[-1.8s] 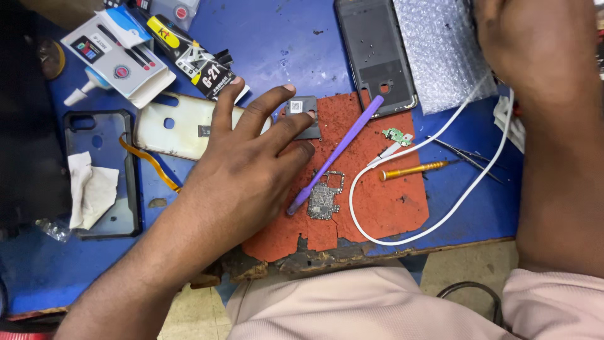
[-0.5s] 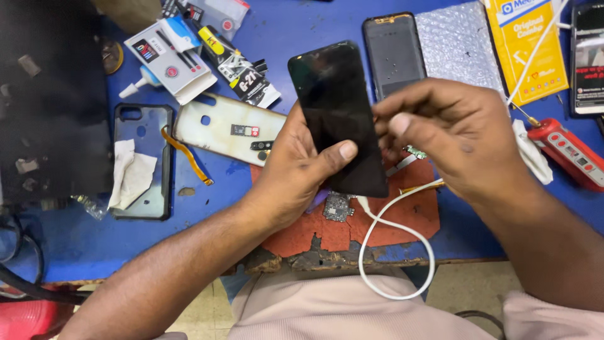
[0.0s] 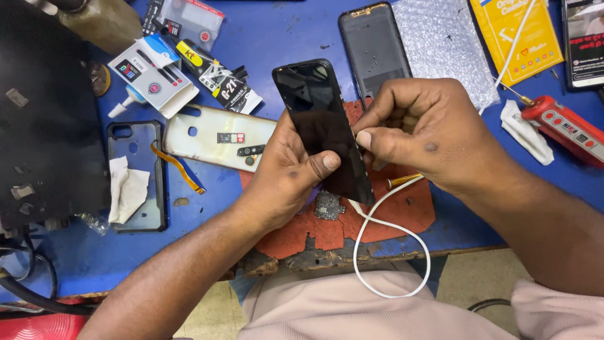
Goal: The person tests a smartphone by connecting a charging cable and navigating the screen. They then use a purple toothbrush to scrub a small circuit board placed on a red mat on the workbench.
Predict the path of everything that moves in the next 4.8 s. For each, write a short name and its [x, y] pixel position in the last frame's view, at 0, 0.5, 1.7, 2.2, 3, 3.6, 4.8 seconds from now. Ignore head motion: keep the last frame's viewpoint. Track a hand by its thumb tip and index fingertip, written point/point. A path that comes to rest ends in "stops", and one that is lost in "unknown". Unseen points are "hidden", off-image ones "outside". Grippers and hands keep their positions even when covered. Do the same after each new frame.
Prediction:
black smartphone with colorful wallpaper: [323, 130] [322, 131] [326, 123] [325, 125] [324, 124] [316, 154] [276, 88]
white charging cable: [427, 260] [427, 260] [410, 259] [409, 260] [407, 267] [402, 262] [411, 260]
left hand: [338, 154]/[328, 108] [338, 157]/[328, 108] [327, 173]/[320, 94] [325, 178]/[317, 91] [318, 186]/[316, 93] [309, 188]/[307, 114] [280, 149]/[270, 55]
right hand: [366, 137]/[366, 135] [363, 139]/[365, 139] [375, 117]/[369, 112] [376, 118]/[368, 112] [374, 118]/[368, 113] [408, 79]/outside [376, 124]/[379, 114]

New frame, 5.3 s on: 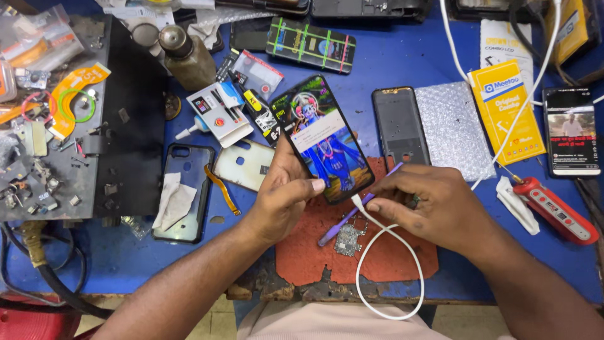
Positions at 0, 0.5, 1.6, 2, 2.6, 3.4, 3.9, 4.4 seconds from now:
black smartphone with colorful wallpaper: [321, 140] [321, 132] [320, 134] [322, 134] [319, 136] [310, 128] [314, 129] [303, 123]
left hand: [317, 186]/[315, 114] [316, 189]/[312, 113] [319, 191]/[318, 118] [318, 188]/[321, 121] [316, 168]/[332, 131] [312, 157]/[326, 123] [313, 155]/[328, 122] [306, 156]/[318, 114]
right hand: [373, 206]/[376, 190] [358, 203]/[372, 183] [357, 198]/[370, 186] [358, 195]/[369, 185] [356, 197]/[365, 188] outside outside [429, 96]/[406, 83]

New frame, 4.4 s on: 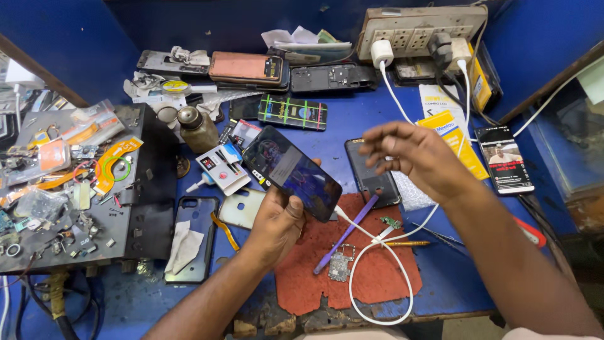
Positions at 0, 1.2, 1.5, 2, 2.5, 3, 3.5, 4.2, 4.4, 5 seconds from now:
black smartphone with colorful wallpaper: [293, 174] [295, 175] [296, 174] [299, 168] [300, 179] [295, 180] [295, 183] [296, 184] [295, 184] [285, 184]
white charging cable: [410, 291] [421, 282] [430, 286] [427, 274] [444, 272] [429, 282] [432, 288] [411, 280] [405, 278] [425, 285]
left hand: [297, 198]/[305, 167] [302, 204]/[299, 161] [304, 203]/[308, 167] [306, 193]/[300, 142] [309, 206]/[311, 166] [305, 210]/[298, 163] [307, 211]/[300, 163] [303, 216]/[301, 158] [304, 219]/[302, 159] [295, 214]/[290, 160]
right hand: [385, 147]/[368, 139] [343, 216]/[342, 206] [343, 215]/[342, 204] [373, 185]/[371, 174] [531, 127]/[478, 132] [348, 220]/[345, 207] [346, 218]/[347, 209] [348, 222]/[352, 211] [348, 223]/[351, 212] [361, 204]/[366, 199]

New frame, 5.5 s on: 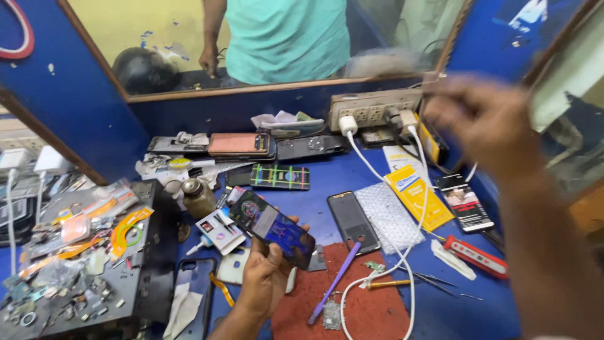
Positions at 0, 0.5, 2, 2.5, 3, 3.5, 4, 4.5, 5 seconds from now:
black smartphone with colorful wallpaper: [272, 229] [272, 229] [270, 224] [257, 214] [267, 217] [262, 228] [266, 225] stops
dark blue power bank: hidden hidden [305, 210] [286, 198] [293, 204] [296, 212] [301, 213] stops
black charging cable: hidden hidden hidden hidden [244, 252] [384, 256] [395, 289] [393, 292] [386, 298]
left hand: [275, 242]/[277, 217] [274, 241]/[277, 217] [273, 233]/[287, 206] [264, 220]/[269, 197] [273, 228]/[281, 206] [273, 239]/[278, 210] [278, 235]/[283, 210] stops
right hand: [428, 112]/[429, 94] outside [312, 217]/[305, 199] [359, 25]/outside [407, 69]/[409, 55] [435, 184]/[432, 184] [423, 221]/[407, 212] [400, 227]/[386, 204] [382, 211]/[371, 202]

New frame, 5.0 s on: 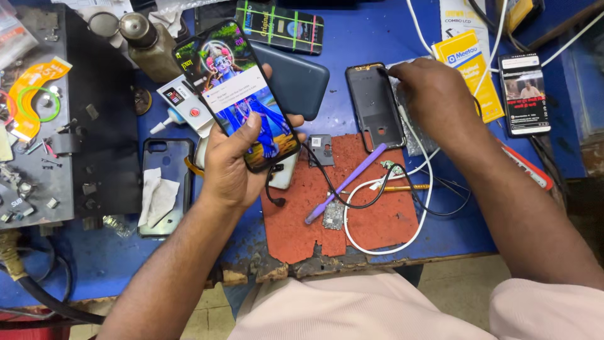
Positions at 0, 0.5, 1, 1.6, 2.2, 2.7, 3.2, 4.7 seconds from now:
black smartphone with colorful wallpaper: [237, 95] [219, 92] [223, 98] [217, 98] [220, 108] [231, 103] stops
dark blue power bank: [292, 83] [268, 72] [267, 74] [256, 76] [264, 85] [282, 90] [285, 98] [290, 89]
black charging cable: [382, 189] [359, 209] [418, 216] [404, 213] [341, 228] [344, 225] [347, 229] [365, 241]
left hand: [255, 115]/[257, 74] [235, 108]/[237, 68] [227, 104]/[233, 66] [233, 111]/[231, 71] [240, 124]/[253, 78] [252, 133]/[277, 96] [251, 140]/[276, 87] [247, 127]/[258, 79]
right hand: [402, 83]/[390, 68] [362, 140]/[358, 126] [299, 170]/[291, 165] [293, 168]/[286, 166] [309, 203]/[287, 203] [293, 210]/[278, 207] [279, 199]/[276, 185] [331, 133]/[337, 115]

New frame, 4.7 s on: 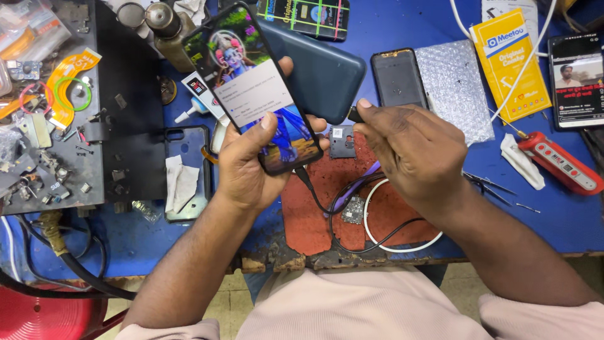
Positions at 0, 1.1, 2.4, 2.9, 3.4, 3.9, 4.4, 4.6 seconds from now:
black smartphone with colorful wallpaper: [252, 89] [280, 111] [261, 110] [264, 107] [256, 113] [365, 61] [427, 31] [428, 29]
dark blue power bank: [317, 74] [347, 94] [431, 29] [413, 42] stops
black charging cable: [387, 236] [383, 237] [379, 229] [391, 246] [387, 249] [390, 245] [392, 242] [394, 241]
left hand: [270, 114]/[282, 65] [307, 134]/[324, 103] [229, 109]/[312, 92] [235, 114]/[319, 97] [253, 132]/[323, 96] [253, 132]/[307, 72] [266, 134]/[307, 75] [268, 135]/[308, 76]
right hand: [356, 123]/[364, 103] [342, 136]/[363, 54] [423, 70]/[471, 11] [343, 166]/[352, 73] [309, 182]/[348, 64] unknown

